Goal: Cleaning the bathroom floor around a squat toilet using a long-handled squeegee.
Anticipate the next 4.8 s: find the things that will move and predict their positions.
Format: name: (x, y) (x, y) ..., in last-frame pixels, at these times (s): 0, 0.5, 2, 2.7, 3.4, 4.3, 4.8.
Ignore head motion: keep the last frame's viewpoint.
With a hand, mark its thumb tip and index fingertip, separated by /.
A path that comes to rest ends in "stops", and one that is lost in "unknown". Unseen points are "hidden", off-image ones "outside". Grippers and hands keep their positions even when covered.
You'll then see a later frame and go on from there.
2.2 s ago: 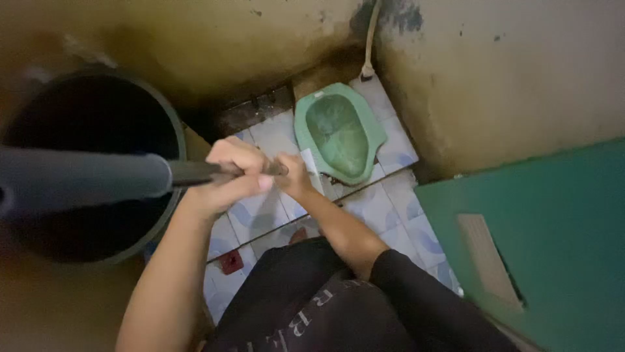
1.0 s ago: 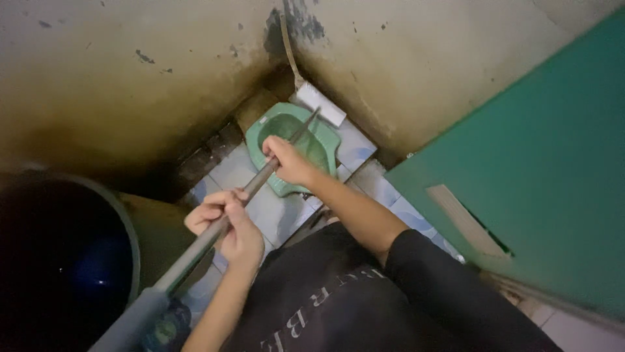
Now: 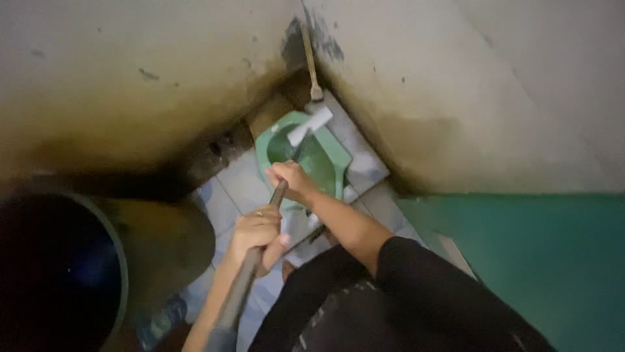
long-handled squeegee with grey pole and white head: (276, 198) (290, 191) (256, 152) (257, 156) (267, 162) (263, 158) (264, 181)
left hand: (291, 233)/(264, 246) (281, 211)/(258, 219) (239, 156)/(246, 169) (238, 149)/(244, 168) (240, 157)/(250, 177) (256, 161)/(258, 175) (228, 173)/(237, 190)
right hand: (265, 172)/(279, 178) (293, 178)/(304, 180) (258, 144)/(265, 140) (268, 145)/(272, 143) (285, 158)/(287, 153) (272, 153)/(274, 143) (287, 176)/(288, 170)

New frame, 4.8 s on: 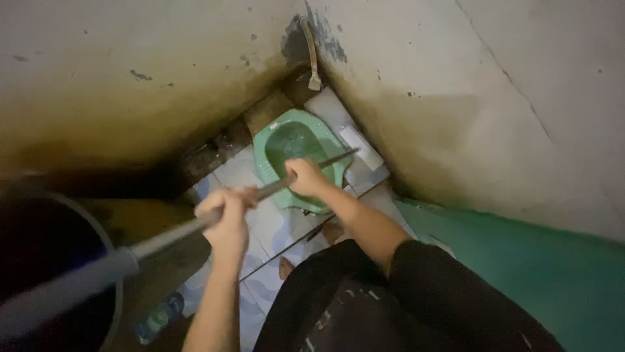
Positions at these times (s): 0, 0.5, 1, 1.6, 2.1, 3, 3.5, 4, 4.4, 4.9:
long-handled squeegee with grey pole and white head: (270, 190) (278, 203) (284, 198) (295, 224) (270, 251) (233, 231) (227, 227) (215, 225) (181, 227) (157, 223)
left hand: (236, 187)/(245, 205) (243, 197)/(251, 216) (273, 207)/(277, 219) (281, 229)/(289, 246) (230, 279)/(237, 305) (188, 264)/(196, 279) (165, 248)/(176, 267) (150, 251)/(161, 269) (126, 264)/(137, 282) (98, 258)/(112, 274)
right hand: (290, 181)/(292, 176) (299, 188)/(301, 185) (294, 181)/(300, 179) (311, 211)/(313, 204) (285, 231)/(288, 222) (250, 205)/(252, 200) (256, 208)/(257, 205) (245, 204)/(245, 198) (202, 202)/(204, 195) (176, 202)/(181, 193)

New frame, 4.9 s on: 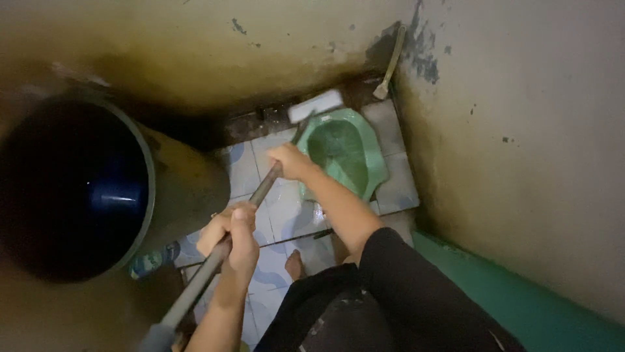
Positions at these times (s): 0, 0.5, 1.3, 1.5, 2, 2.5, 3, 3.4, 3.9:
long-handled squeegee with grey pole and white head: (264, 188) (256, 181) (223, 194) (257, 178) (261, 180) (231, 195) (204, 212) (221, 190) (207, 235)
left hand: (237, 210)/(240, 230) (203, 199)/(215, 216) (178, 215)/(189, 237) (222, 193)/(228, 209) (220, 195)/(228, 211) (181, 215)/(193, 228) (144, 238)/(160, 254) (172, 212)/(182, 227) (166, 269)/(168, 285)
right hand: (268, 170)/(275, 164) (276, 162)/(279, 160) (243, 174)/(247, 169) (267, 162)/(269, 159) (279, 159)/(281, 158) (251, 172)/(254, 167) (231, 191)/(235, 180) (242, 169)/(245, 166) (225, 207)/(229, 204)

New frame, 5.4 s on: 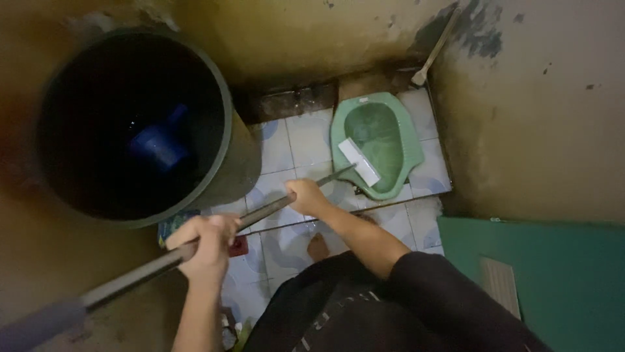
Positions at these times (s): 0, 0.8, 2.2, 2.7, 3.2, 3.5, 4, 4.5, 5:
long-handled squeegee with grey pole and white head: (263, 212) (264, 214) (332, 176) (359, 151) (388, 140) (413, 158) (443, 166) (456, 166) (451, 161)
left hand: (213, 217)/(219, 242) (216, 216)/(221, 243) (354, 177)/(355, 194) (390, 147)/(390, 164) (437, 141)/(424, 162) (424, 152)/(418, 168) (468, 149)/(463, 166) (502, 148)/(491, 164) (483, 145)/(478, 163)
right hand: (288, 196)/(294, 195) (290, 204)/(295, 198) (320, 170)/(322, 166) (343, 144)/(343, 140) (364, 131)/(368, 130) (412, 146)/(414, 144) (436, 166)/(439, 163) (444, 160)/(449, 156) (444, 160)/(450, 155)

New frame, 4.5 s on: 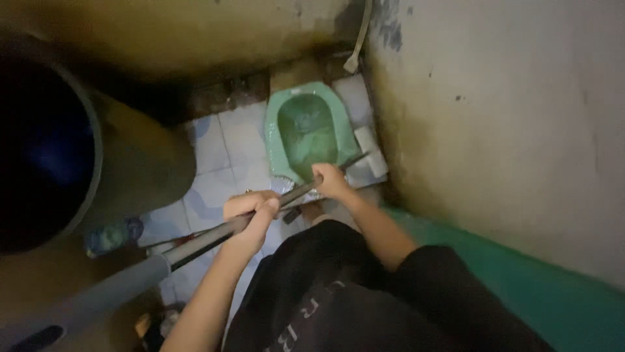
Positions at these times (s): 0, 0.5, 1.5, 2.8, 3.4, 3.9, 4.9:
long-handled squeegee with grey pole and white head: (293, 196) (291, 189) (297, 175) (247, 193) (228, 200) (202, 225) (129, 293)
left hand: (275, 200)/(264, 217) (271, 192)/(266, 211) (289, 197)/(273, 210) (220, 200)/(225, 212) (189, 201)/(197, 212) (136, 238)/(148, 252) (20, 341)/outside
right hand: (318, 175)/(321, 171) (317, 175)/(321, 170) (314, 147)/(318, 147) (262, 180)/(264, 179) (257, 189)/(256, 184) (239, 201)/(242, 201) (188, 256)/(190, 252)

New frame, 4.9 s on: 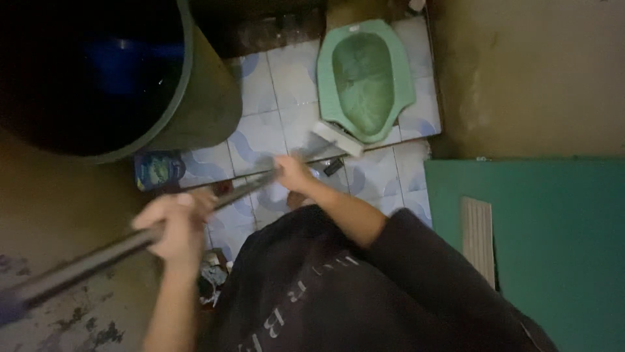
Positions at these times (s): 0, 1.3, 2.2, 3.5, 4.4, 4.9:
long-handled squeegee with grey pole and white head: (242, 192) (284, 223) (157, 243) (98, 260) (38, 299) (73, 236)
left hand: (181, 202)/(187, 227) (241, 257)/(242, 273) (65, 314)/(69, 324) outside outside outside
right hand: (275, 174)/(278, 170) (308, 196)/(310, 195) (203, 201)/(204, 199) (172, 215)/(166, 210) (117, 240)/(118, 237) (112, 218)/(119, 208)

